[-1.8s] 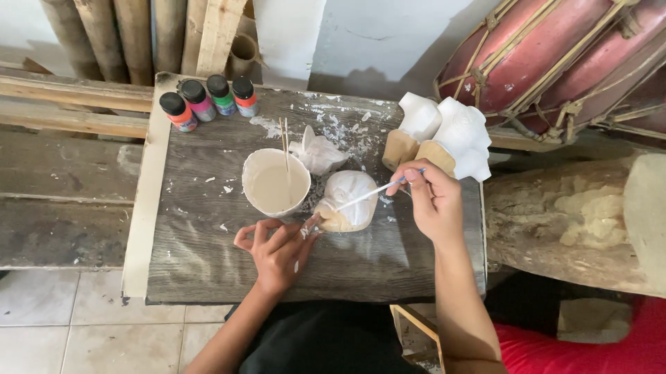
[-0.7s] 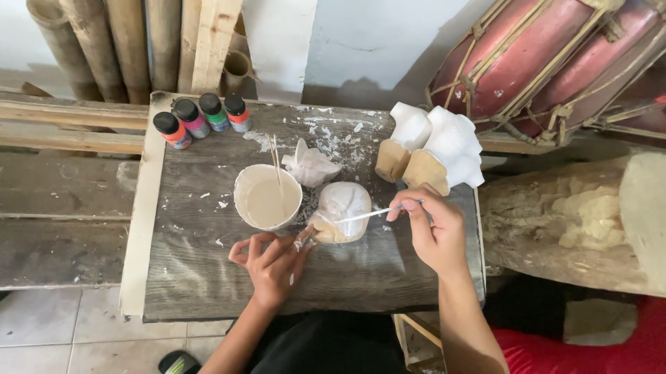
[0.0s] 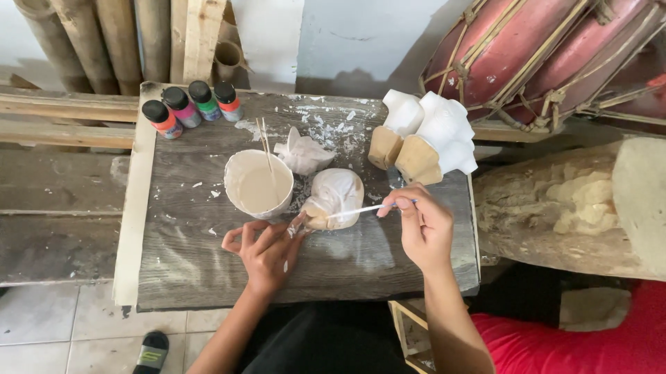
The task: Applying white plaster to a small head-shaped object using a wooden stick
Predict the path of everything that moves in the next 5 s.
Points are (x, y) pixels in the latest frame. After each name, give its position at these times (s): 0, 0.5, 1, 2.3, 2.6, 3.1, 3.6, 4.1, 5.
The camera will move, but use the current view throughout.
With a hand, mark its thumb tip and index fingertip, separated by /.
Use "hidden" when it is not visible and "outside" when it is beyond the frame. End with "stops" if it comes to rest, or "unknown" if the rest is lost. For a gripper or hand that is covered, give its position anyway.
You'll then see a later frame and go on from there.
thin white brush stick with blue end: (369, 209) (380, 201) (386, 203) (379, 190) (392, 194) (408, 192) (402, 189) (410, 184) (405, 205)
right hand: (403, 194)/(385, 206) (419, 190)/(400, 199) (415, 187)/(399, 199) (407, 172)/(389, 187) (427, 180)/(408, 191) (450, 188)/(431, 193) (442, 186)/(423, 191) (453, 187)/(435, 188) (453, 200)/(432, 205)

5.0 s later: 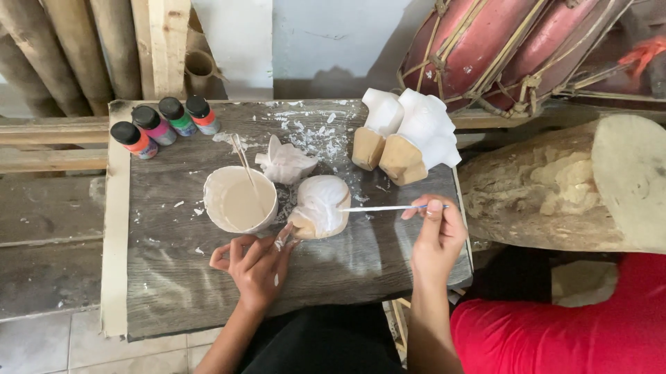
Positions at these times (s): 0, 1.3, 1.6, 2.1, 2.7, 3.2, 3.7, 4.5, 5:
small carved head with white plaster coating: (322, 207) (337, 208) (343, 205) (343, 203) (337, 205) (337, 205) (337, 208) (346, 200) (332, 215)
thin white brush stick with blue end: (390, 208) (408, 225) (414, 224) (418, 226) (388, 226) (381, 232) (369, 218) (313, 195) (279, 182)
left hand: (291, 239)/(289, 247) (316, 251)/(318, 255) (329, 242)/(333, 241) (327, 234)/(329, 238) (306, 228)/(310, 233) (299, 238)/(317, 228) (319, 238)/(318, 230) (314, 240)/(310, 242) (316, 237)/(314, 237)
right hand: (438, 199)/(418, 207) (449, 220)/(429, 227) (453, 220)/(432, 226) (464, 227)/(440, 231) (420, 225)/(400, 231) (415, 234)/(398, 237) (413, 213)/(391, 215) (234, 195)/(232, 198) (301, 161)/(290, 167)

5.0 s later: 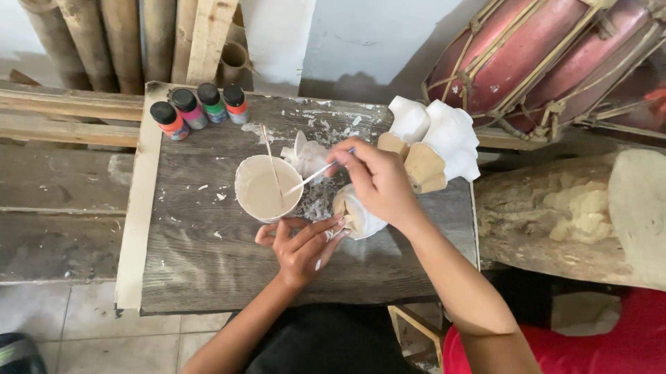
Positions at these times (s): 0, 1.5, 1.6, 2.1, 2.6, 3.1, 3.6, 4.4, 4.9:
thin white brush stick with blue end: (315, 175) (402, 197) (397, 192) (376, 194) (350, 198) (353, 196) (354, 180) (392, 196) (402, 202)
right hand: (339, 156)/(327, 161) (441, 177)/(421, 190) (432, 176)/(413, 187) (395, 172)/(381, 186) (346, 180)/(350, 187) (354, 178)/(355, 184) (357, 155)/(356, 164) (421, 174)/(404, 191) (439, 186)/(418, 200)

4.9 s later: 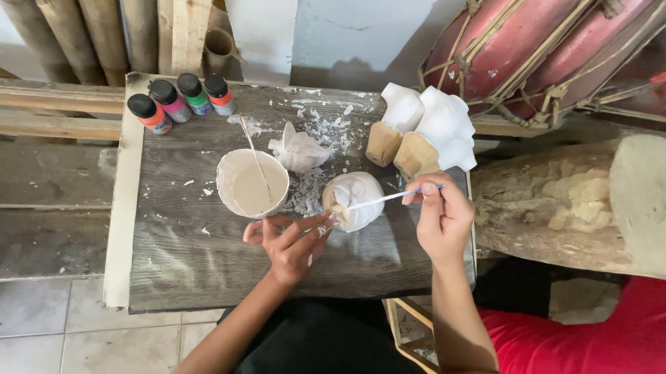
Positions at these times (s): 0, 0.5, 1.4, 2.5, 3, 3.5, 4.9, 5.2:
small carved head with white plaster coating: (354, 201) (353, 198) (352, 199) (354, 198) (354, 198) (352, 197) (339, 202) (349, 197)
thin white brush stick with blue end: (391, 197) (396, 225) (399, 220) (400, 221) (398, 225) (391, 223) (295, 173) (369, 177)
left hand: (328, 224)/(330, 228) (327, 221)/(330, 225) (329, 222)/(327, 229) (326, 220)/(328, 222) (325, 220)/(330, 220) (324, 229)/(327, 224) (311, 237)/(317, 231) (312, 237)/(318, 232)
right hand: (429, 180)/(407, 195) (439, 226)/(416, 230) (445, 216)/(429, 218) (445, 217)/(427, 219) (443, 226)/(421, 228) (436, 219)/(414, 224) (321, 159)/(308, 161) (412, 155)/(391, 162)

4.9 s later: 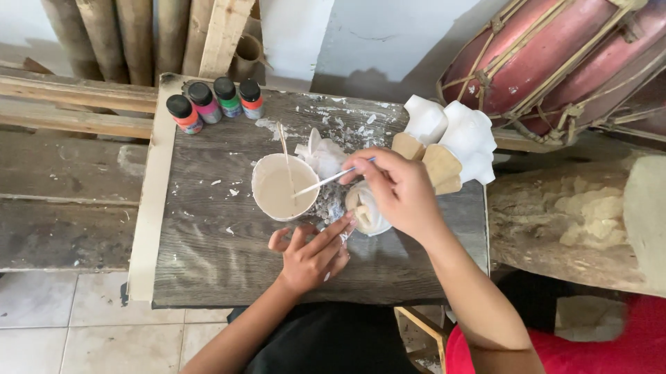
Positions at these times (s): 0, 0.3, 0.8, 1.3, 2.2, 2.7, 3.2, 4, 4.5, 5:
thin white brush stick with blue end: (332, 179) (399, 186) (420, 213) (403, 233) (395, 236) (400, 240) (406, 238) (401, 226) (400, 223) (414, 222)
right hand: (357, 166)/(344, 168) (444, 167)/(422, 172) (460, 208)/(442, 213) (439, 247)/(418, 244) (422, 255)/(411, 251) (432, 257)/(419, 255) (444, 253)/(429, 251) (442, 240)/(421, 240) (442, 236)/(420, 236) (454, 228)/(436, 230)

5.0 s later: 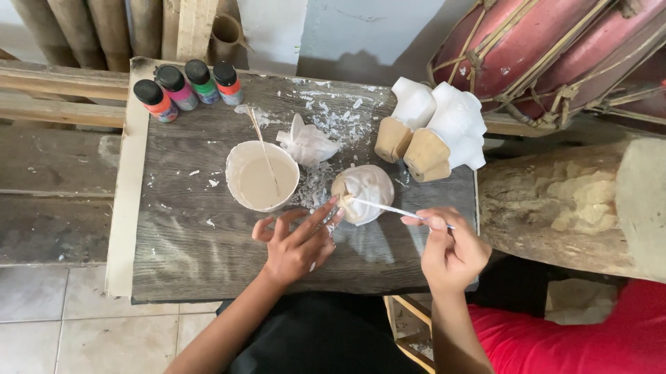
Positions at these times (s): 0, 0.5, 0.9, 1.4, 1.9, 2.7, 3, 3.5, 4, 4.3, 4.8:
small carved head with white plaster coating: (363, 193) (363, 193) (364, 193) (363, 194) (363, 195) (355, 212) (355, 210) (354, 218) (371, 185) (354, 221) (360, 195)
thin white brush stick with blue end: (398, 211) (392, 217) (390, 218) (388, 217) (387, 212) (300, 159) (284, 149) (283, 164) (281, 176) (281, 181) (401, 179)
left hand: (327, 233)/(339, 219) (328, 232)/(339, 221) (328, 233)/(340, 219) (328, 234)/(341, 219) (329, 235)/(340, 222) (329, 237)/(343, 222) (324, 235)/(338, 220) (326, 234)/(334, 226) (324, 233)/(329, 230) (327, 236)/(333, 228) (325, 233)/(343, 220)
right hand: (438, 217)/(421, 219) (421, 222)/(407, 224) (416, 223)/(402, 224) (412, 220)/(399, 222) (414, 210)/(399, 219) (319, 162)/(304, 157) (294, 140)/(288, 138) (267, 169)/(260, 167) (267, 168)/(270, 173) (289, 173)/(286, 179) (449, 161)/(426, 172)

